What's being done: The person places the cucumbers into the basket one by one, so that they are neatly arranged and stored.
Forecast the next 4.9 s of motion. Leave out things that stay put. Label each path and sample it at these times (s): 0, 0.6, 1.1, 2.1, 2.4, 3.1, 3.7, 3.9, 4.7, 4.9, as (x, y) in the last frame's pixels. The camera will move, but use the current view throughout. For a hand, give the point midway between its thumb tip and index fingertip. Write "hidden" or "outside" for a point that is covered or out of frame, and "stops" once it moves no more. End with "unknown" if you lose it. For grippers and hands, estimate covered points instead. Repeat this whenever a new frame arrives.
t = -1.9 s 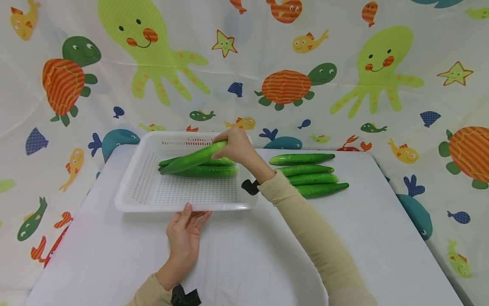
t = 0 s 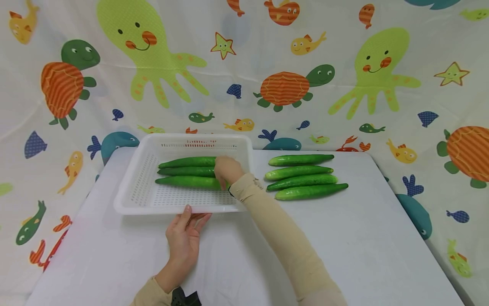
green cucumber: (311, 192) (311, 192) (311, 192) (311, 192) (311, 192) (310, 192) (311, 192) (313, 195) (322, 197) (321, 197)
right hand: (217, 179) (218, 175) (220, 162) (312, 145) (335, 153) (332, 191) (322, 191) (324, 192) (322, 195) (318, 193)

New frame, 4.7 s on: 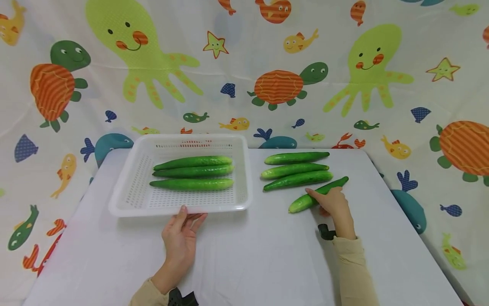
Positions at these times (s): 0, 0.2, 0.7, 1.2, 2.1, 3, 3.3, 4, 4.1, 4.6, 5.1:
green cucumber: (318, 195) (317, 195) (327, 199) (341, 199) (329, 164) (292, 153) (276, 151) (230, 157) (224, 158) (201, 166) (187, 174)
right hand: (318, 192) (313, 191) (327, 203) (341, 207) (334, 183) (310, 166) (297, 163) (253, 162) (247, 163) (216, 164) (195, 169)

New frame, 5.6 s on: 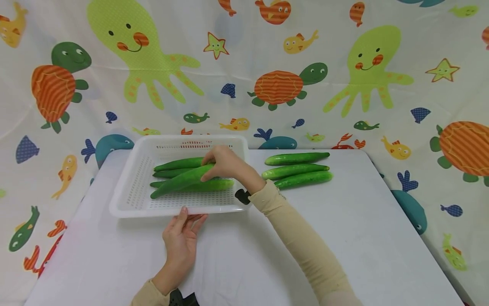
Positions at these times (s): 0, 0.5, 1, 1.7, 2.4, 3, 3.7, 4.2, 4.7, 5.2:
green cucumber: (186, 179) (190, 182) (189, 191) (187, 194) stops
right hand: (196, 174) (212, 176) (218, 189) (219, 189) (218, 183) (219, 159) (304, 152) (338, 160) (329, 174) (323, 181)

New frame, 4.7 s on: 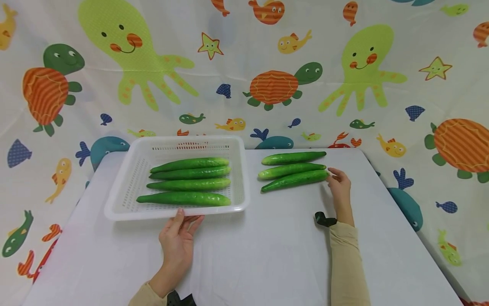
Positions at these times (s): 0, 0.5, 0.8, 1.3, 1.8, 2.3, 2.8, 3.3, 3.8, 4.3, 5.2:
green cucumber: (295, 178) (293, 181) (291, 183) (291, 184) (293, 183) (298, 181) (299, 179) (302, 174) (305, 161) (293, 152) (242, 156)
right hand: (326, 173) (320, 180) (313, 186) (312, 189) (315, 187) (320, 183) (324, 183) (329, 178) (333, 170) (324, 161) (277, 165)

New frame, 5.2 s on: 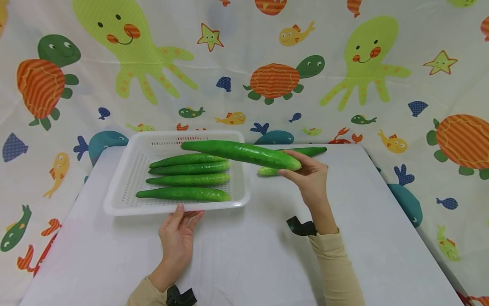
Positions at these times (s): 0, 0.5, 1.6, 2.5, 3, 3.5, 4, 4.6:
green cucumber: (242, 152) (212, 172) (187, 194) (182, 201) stops
right hand: (278, 161) (237, 169) (207, 193) (217, 200) (214, 199) (206, 184) (245, 164) (283, 147)

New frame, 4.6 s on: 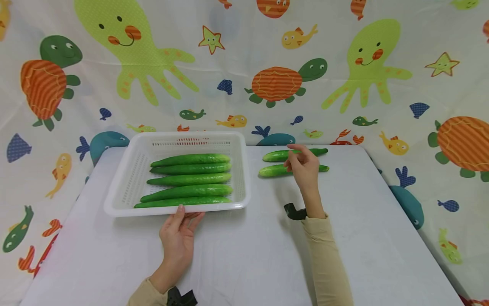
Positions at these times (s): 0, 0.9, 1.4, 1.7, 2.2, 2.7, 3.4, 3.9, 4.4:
green cucumber: (291, 170) (298, 168) (309, 175) (318, 177) (334, 179) (338, 174) (324, 159) (312, 143) (279, 129)
right hand: (283, 149) (268, 176) (284, 188) (298, 190) (321, 191) (332, 186) (330, 175) (326, 166) (301, 155)

